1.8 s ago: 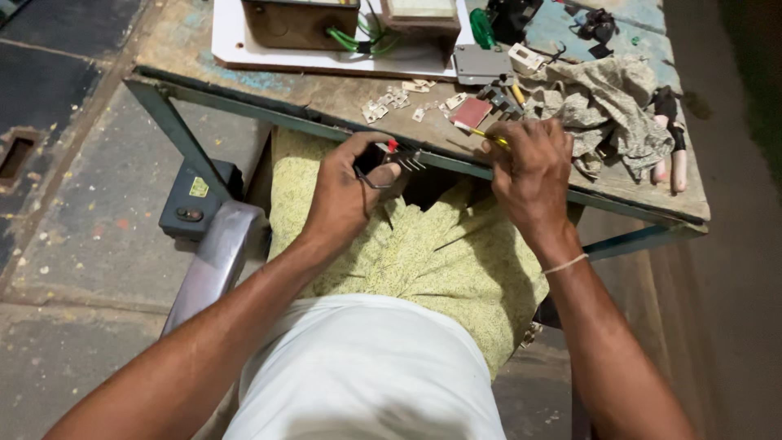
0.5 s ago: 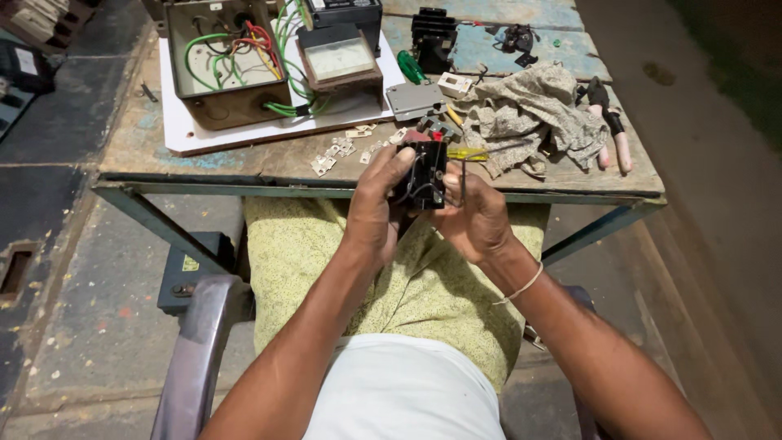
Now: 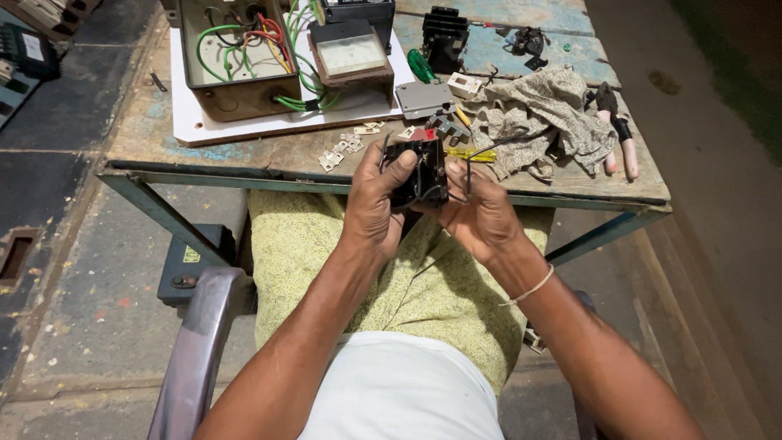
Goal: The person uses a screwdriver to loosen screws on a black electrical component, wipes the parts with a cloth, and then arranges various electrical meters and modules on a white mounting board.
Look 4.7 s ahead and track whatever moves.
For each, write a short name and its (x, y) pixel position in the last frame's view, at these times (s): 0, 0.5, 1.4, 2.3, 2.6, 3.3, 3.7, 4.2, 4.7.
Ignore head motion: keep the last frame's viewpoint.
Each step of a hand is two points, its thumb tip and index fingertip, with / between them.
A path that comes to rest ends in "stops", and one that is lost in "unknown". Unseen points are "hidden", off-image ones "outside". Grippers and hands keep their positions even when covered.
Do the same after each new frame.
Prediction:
black relay with red button and wires: (418, 172) (403, 168) (427, 173) (381, 142) (384, 135) (386, 134) (391, 136) stops
yellow-handled screwdriver: (467, 154) (467, 154) hidden (449, 162) (469, 148) (436, 183) (432, 191) (429, 198) (426, 198)
left hand: (411, 153)/(409, 133) (407, 148)/(393, 137) (415, 157)/(428, 161) (371, 143)/(380, 128) (374, 162)/(382, 122) (383, 160)/(375, 126) (385, 163)/(381, 128) (387, 165)/(384, 129) (386, 165)/(385, 134)
right hand: (456, 173)/(438, 167) (428, 187)/(463, 137) (411, 209)/(452, 139) (460, 170)/(467, 162) (472, 154)/(479, 147) (429, 182)/(430, 170) (418, 187)/(419, 170) (415, 191)/(414, 176) (412, 191)/(410, 175)

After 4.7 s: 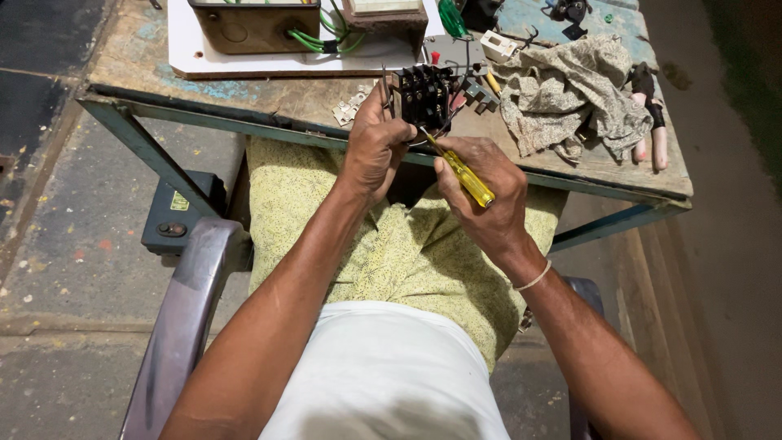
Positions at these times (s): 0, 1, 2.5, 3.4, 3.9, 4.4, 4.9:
black relay with red button and wires: (424, 97) (422, 97) (441, 128) (440, 129) (429, 118) (429, 111) (427, 110)
yellow-handled screwdriver: (461, 171) (461, 171) (503, 142) (500, 141) (500, 170) (472, 179) (468, 179)
left hand: (410, 128)/(412, 92) (407, 129)/(406, 88) (422, 144)/(430, 137) (423, 143)/(432, 135) (415, 133)/(420, 123) (409, 120)/(405, 123) (412, 120)/(410, 119)
right hand: (440, 161)/(441, 143) (441, 162)/(438, 143) (476, 139)/(488, 113) (472, 137)/(481, 113) (477, 157)/(474, 139) (451, 166)/(454, 158) (446, 164)/(451, 160)

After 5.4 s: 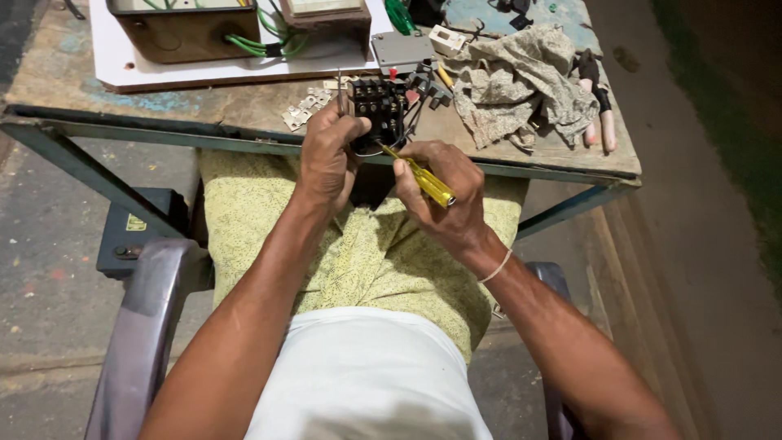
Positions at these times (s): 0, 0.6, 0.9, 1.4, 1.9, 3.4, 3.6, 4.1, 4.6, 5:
black relay with red button and wires: (378, 111) (385, 116) (399, 130) (399, 129) (398, 130) (407, 141) (407, 141) (400, 134) (381, 109) (380, 110)
yellow-handled screwdriver: (420, 175) (450, 168) (464, 136) (444, 145) (442, 146) (467, 143) (472, 142) (477, 147) (427, 185) (436, 184)
left hand: (364, 123)/(366, 117) (374, 127)/(377, 120) (384, 142)/(392, 136) (387, 145)/(397, 132) (387, 143)/(396, 131) (388, 160)/(406, 134) (388, 161)/(407, 130) (387, 144)/(394, 138) (367, 120)/(371, 103) (365, 121)/(370, 110)
right hand: (400, 164)/(405, 156) (422, 157)/(421, 143) (435, 135)/(450, 106) (412, 143)/(426, 114) (413, 142)/(425, 116) (438, 131)/(443, 119) (439, 128)/(443, 121) (455, 125)/(455, 116) (406, 165)/(417, 157) (407, 160)/(416, 158)

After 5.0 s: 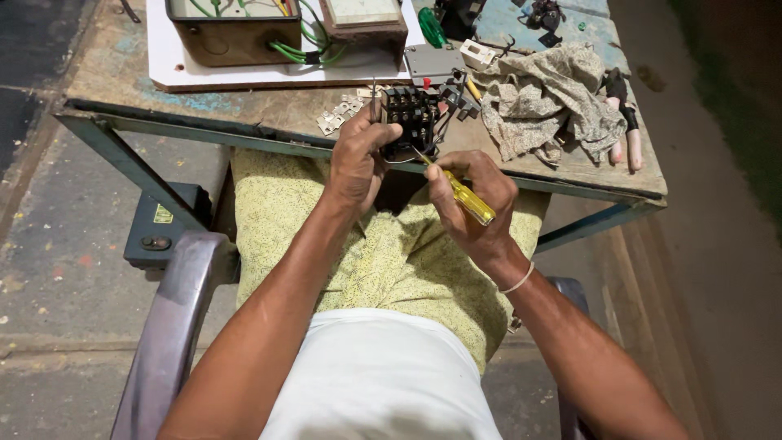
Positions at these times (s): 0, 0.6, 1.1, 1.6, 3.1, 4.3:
black relay with red button and wires: (409, 119) (414, 121) (416, 123) (416, 125) (418, 129) (426, 136)
yellow-handled screwdriver: (461, 192) (449, 199) (448, 198) (453, 200) (496, 168) (490, 110)
left hand: (395, 129)/(399, 118) (397, 131)/(403, 122) (402, 133)/(405, 124) (401, 134)/(408, 121) (408, 137)/(409, 133) (406, 136)/(430, 116)
right hand: (434, 167)/(443, 166) (423, 177)/(430, 172) (425, 179)/(427, 175) (428, 181)/(430, 178) (476, 147)/(472, 133) (475, 155)/(462, 138)

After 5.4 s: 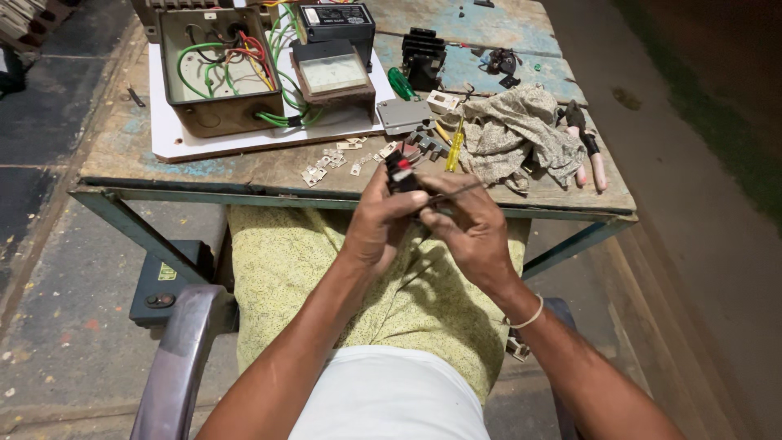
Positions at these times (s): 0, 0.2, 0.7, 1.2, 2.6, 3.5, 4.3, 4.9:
black relay with red button and wires: (402, 178) (402, 185) (403, 184) (425, 159) (490, 91) stops
grey patterned cloth: (518, 134) (518, 134) (518, 134) (518, 134) (518, 134) (518, 134) (483, 131) (491, 112)
small black plastic part: (510, 82) (510, 82) (510, 82) (510, 82) hidden (486, 121) hidden hidden
left hand: (426, 198)/(416, 163) (386, 204)/(417, 151) (383, 192)/(422, 150) (432, 158)/(431, 141) (497, 112)/(489, 71) (490, 109)/(503, 94) (478, 151)/(494, 120) (477, 131)/(491, 107)
right hand: (426, 217)/(423, 188) (432, 217)/(423, 200) (418, 226)/(420, 206) (448, 205)/(452, 181) (502, 109)/(520, 104) (524, 133)/(549, 108) (504, 141)/(507, 112) (502, 131)/(511, 108)

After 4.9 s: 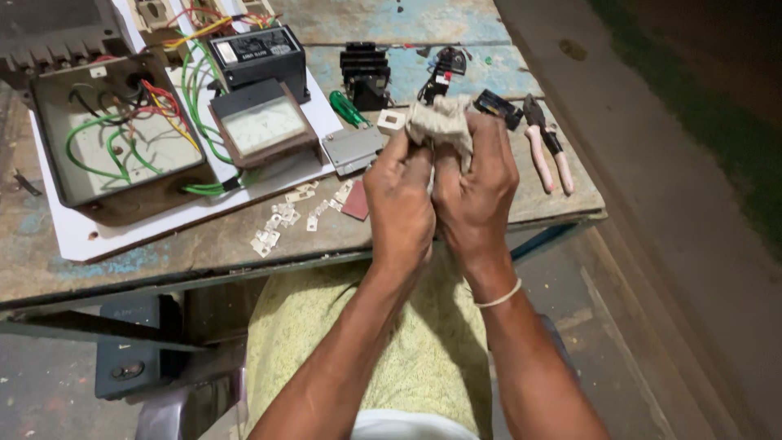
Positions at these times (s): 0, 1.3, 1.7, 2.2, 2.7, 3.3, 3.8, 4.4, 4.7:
grey patterned cloth: (440, 131) (439, 235) (423, 209) (404, 229) (414, 221) (409, 225) (393, 238) (413, 238) (399, 271)
small black plastic part: hidden (399, 210) (390, 220) (373, 214) (384, 226) (389, 224) (380, 218) (370, 211) (369, 230)
left hand: (427, 153)/(439, 125) (413, 210)/(403, 166) (405, 207)/(419, 202) (385, 202)/(397, 194) (398, 209)/(403, 210) (397, 210)/(404, 204) (380, 202)/(394, 188) (368, 195)/(370, 185) (381, 221)/(371, 224)
right hand: (455, 152)/(460, 127) (457, 204)/(458, 185) (437, 187)/(432, 175) (418, 194)/(437, 181) (419, 165)/(417, 176) (425, 166)/(419, 174) (412, 200)/(412, 181) (434, 192)/(446, 168) (394, 206)/(394, 200)

